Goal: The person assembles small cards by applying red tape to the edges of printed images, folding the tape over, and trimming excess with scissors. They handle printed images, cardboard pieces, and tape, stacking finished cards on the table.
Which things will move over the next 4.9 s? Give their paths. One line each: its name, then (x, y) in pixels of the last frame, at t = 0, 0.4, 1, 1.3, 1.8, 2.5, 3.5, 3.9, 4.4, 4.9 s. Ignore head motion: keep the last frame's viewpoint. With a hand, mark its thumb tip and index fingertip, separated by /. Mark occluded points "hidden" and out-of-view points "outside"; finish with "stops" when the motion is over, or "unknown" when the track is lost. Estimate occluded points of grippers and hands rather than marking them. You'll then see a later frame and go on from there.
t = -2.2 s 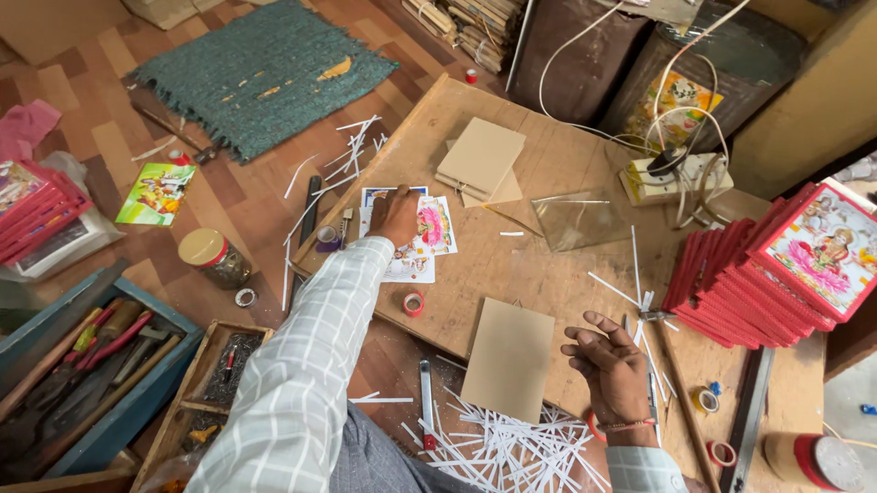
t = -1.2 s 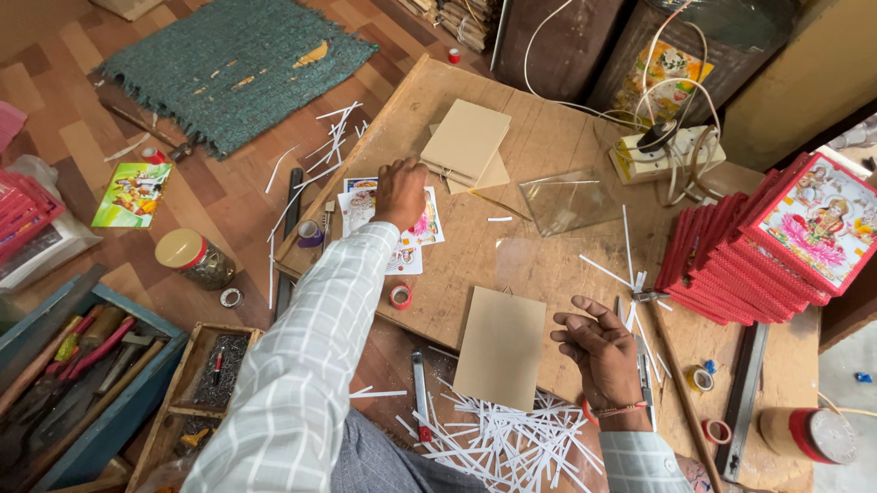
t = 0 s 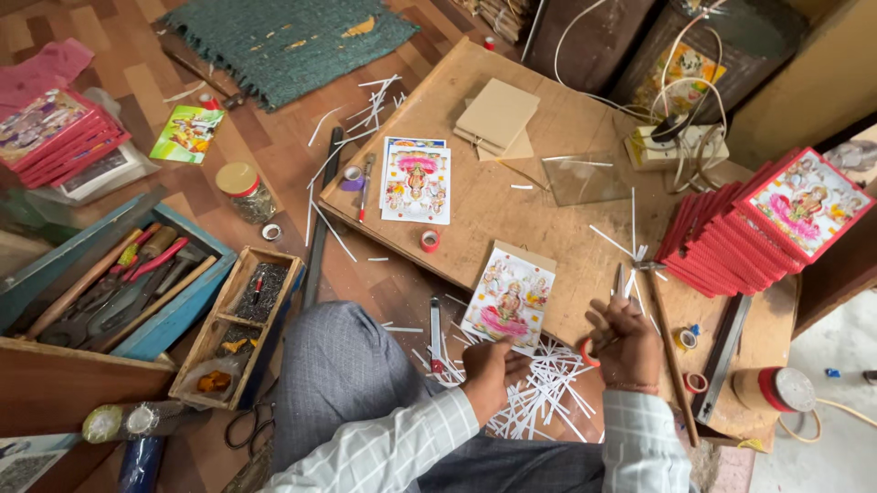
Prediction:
printed goddess picture card: (508, 300) (516, 300) (516, 301) (515, 294) (515, 292) (515, 288) (515, 289) (516, 289) (508, 285) (512, 278)
tan cardboard backing piece: (522, 260) (522, 260) (514, 283) (512, 283) hidden hidden hidden hidden hidden hidden
left hand: (511, 342)/(516, 342) (499, 347)/(499, 324) (484, 343)/(480, 288) (481, 332)/(480, 285) (481, 328)/(485, 298) (490, 287)/(482, 263) (471, 318)/(479, 306) (471, 317)/(477, 309) (470, 288)/(470, 270) (475, 286)/(475, 256)
right hand: (615, 310)/(613, 300) (575, 318)/(574, 305) (539, 335)/(562, 322) (525, 339)/(546, 308) (522, 352)/(536, 310) (531, 320)/(566, 294) (526, 350)/(544, 338) (526, 354)/(545, 341) (497, 358)/(504, 340) (545, 325)/(559, 307)

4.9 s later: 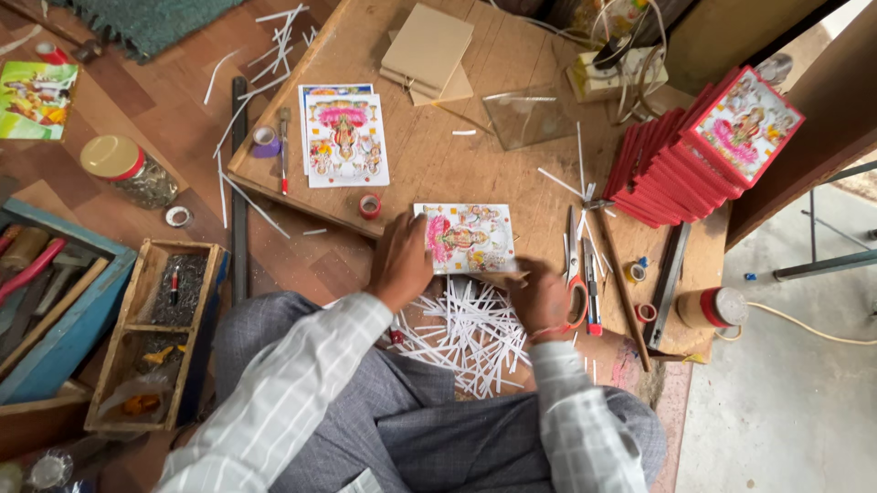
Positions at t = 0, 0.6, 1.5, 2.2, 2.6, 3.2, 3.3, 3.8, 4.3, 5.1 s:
roll of red patterned tape: (370, 207) (370, 207) (370, 207) (370, 207) (371, 203) (452, 291) (454, 292) (454, 296) (431, 295) (401, 271)
left hand: (426, 252)/(422, 219) (419, 269)/(425, 256) (417, 268)/(420, 262) (419, 265)/(419, 250) (384, 227)/(372, 203) (441, 305)/(445, 298) (444, 305)/(449, 297) (453, 309)/(447, 308) (452, 307)/(429, 306) (412, 267)/(403, 267)
right hand: (502, 280)/(514, 260) (510, 272)/(509, 260) (505, 273)/(504, 257) (503, 274)/(504, 259) (553, 277)/(556, 270) (495, 288)/(480, 282) (494, 286)/(475, 283) (476, 296)/(472, 298) (486, 287)/(488, 292) (509, 276)/(514, 280)

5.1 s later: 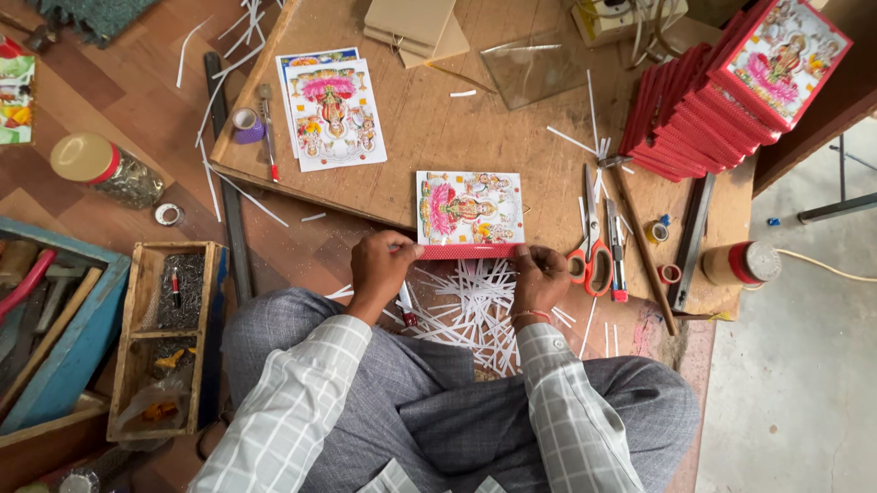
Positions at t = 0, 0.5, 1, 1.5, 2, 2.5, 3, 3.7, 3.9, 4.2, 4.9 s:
left hand: (420, 248)/(410, 248) (421, 245)/(411, 246) (420, 244)/(413, 244) (421, 244)/(414, 246) (421, 243)/(414, 245) (422, 243)/(416, 247) (423, 240)/(418, 249) (422, 241)/(419, 249) (422, 240)/(416, 247) (425, 243)/(421, 224) (436, 244)/(435, 232)
right hand: (522, 247)/(528, 251) (524, 244)/(529, 251) (522, 243)/(528, 249) (522, 241)/(527, 248) (522, 242)/(526, 249) (522, 243)/(538, 238) (530, 241)/(540, 235) (485, 272)/(478, 239) (509, 270)/(510, 238) (513, 270)/(510, 240) (516, 242)/(515, 226)

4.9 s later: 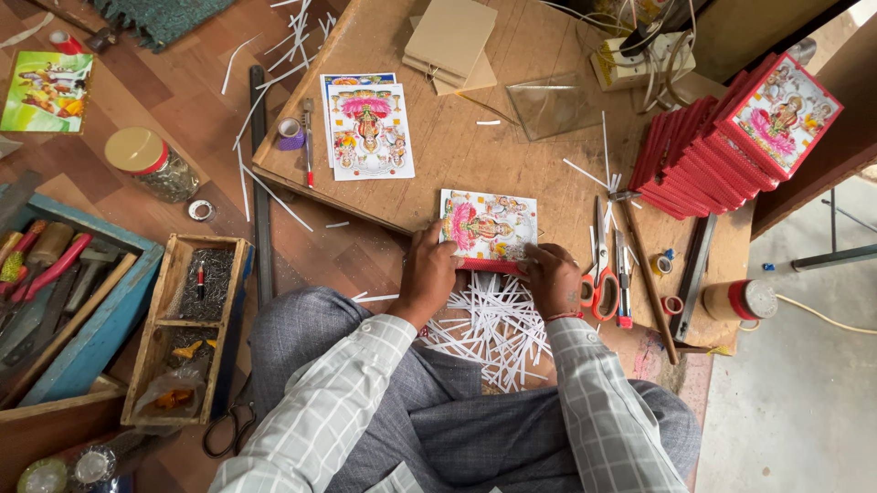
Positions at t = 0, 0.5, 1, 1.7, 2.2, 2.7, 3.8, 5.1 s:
printed goddess picture card: (488, 230) (488, 228) (487, 230) (493, 236) (505, 247) (488, 230) (506, 239) (491, 241)
roll of red patterned tape: hidden hidden hidden hidden (456, 304) hidden (560, 274) (571, 267)
left hand: (454, 258)/(455, 246) (458, 260)/(454, 249) (461, 257)/(455, 243) (481, 243)/(485, 194) (500, 250)/(478, 200) (479, 217)/(468, 202) (474, 198)/(473, 205) (480, 222)/(495, 211)
right hand: (529, 263)/(529, 248) (519, 265)/(527, 249) (520, 263)/(526, 247) (473, 255)/(486, 266) (480, 278)/(489, 271) (537, 245)/(528, 234) (555, 240)/(556, 245) (500, 225)/(500, 214)

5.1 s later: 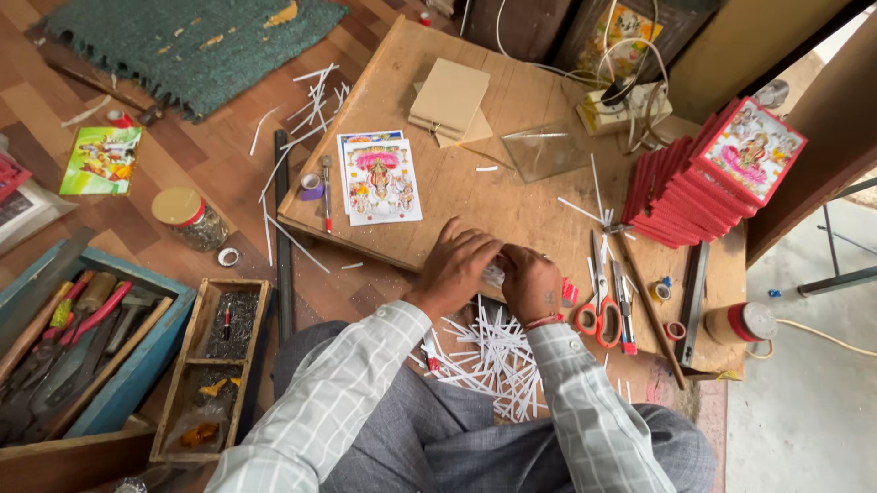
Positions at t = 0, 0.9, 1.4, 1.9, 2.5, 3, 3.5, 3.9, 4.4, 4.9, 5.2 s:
printed goddess picture card: (493, 273) (511, 276) (494, 272) (518, 282) (496, 264) (497, 277) (498, 270) stops
roll of red patterned tape: (569, 293) (565, 294) (555, 295) hidden hidden (506, 341) (507, 336) (497, 336) (444, 314) (451, 309) (454, 311)
left hand: (482, 255)/(495, 245) (529, 279)/(543, 264) (558, 295)/(555, 289) (515, 276)/(509, 273) (458, 232)/(444, 220) (470, 298)/(475, 303) (498, 350)/(490, 345) (495, 360)/(495, 349) (452, 315)/(439, 318) (459, 310)/(452, 301) (462, 311)/(455, 305)
right hand: (501, 258)/(501, 248) (578, 288)/(599, 275) (575, 289)/(568, 284) (563, 278)/(581, 262) (541, 268)/(542, 263) (518, 308)/(512, 306) (519, 302)/(509, 302) (517, 301)/(511, 304) (518, 302)/(514, 305) (530, 324)/(529, 312) (518, 331)/(523, 318)

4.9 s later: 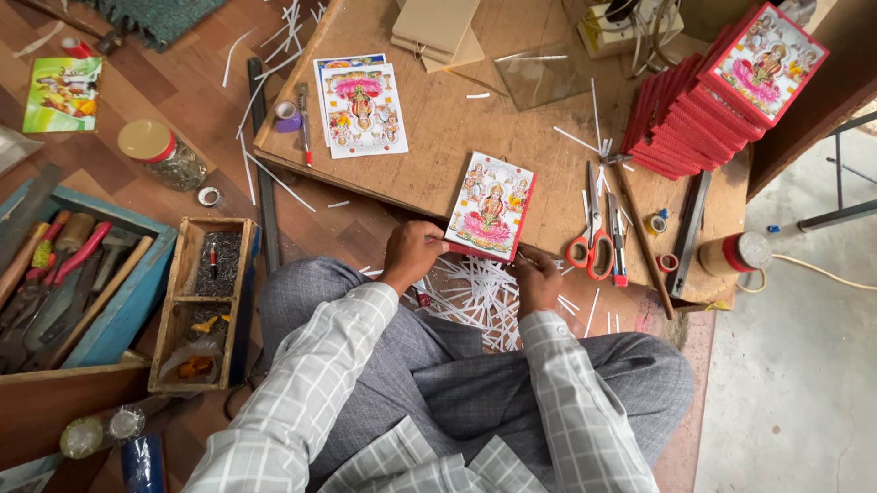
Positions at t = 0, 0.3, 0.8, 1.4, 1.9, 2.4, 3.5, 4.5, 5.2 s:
printed goddess picture card: (491, 205) (491, 205) (492, 207) (491, 207) (489, 207) (495, 212) (509, 199) stops
roll of red patterned tape: (440, 245) (443, 247) (439, 242) (439, 241) (442, 249) (451, 265) hidden hidden hidden
left hand: (448, 246)/(441, 237) (451, 247)/(443, 241) (450, 239)/(443, 240) (450, 238)/(443, 239) (452, 245)/(447, 248) (460, 255)/(461, 260) (497, 174)/(493, 174) (504, 156)/(499, 169) (497, 176)/(502, 171)
right hand: (521, 260)/(520, 248) (508, 267)/(514, 253) (510, 261)/(515, 258) (510, 260)/(513, 257) (513, 248)/(519, 247) (476, 245)/(479, 252) (543, 212)/(542, 200) (533, 204)/(539, 188) (531, 196)/(534, 190)

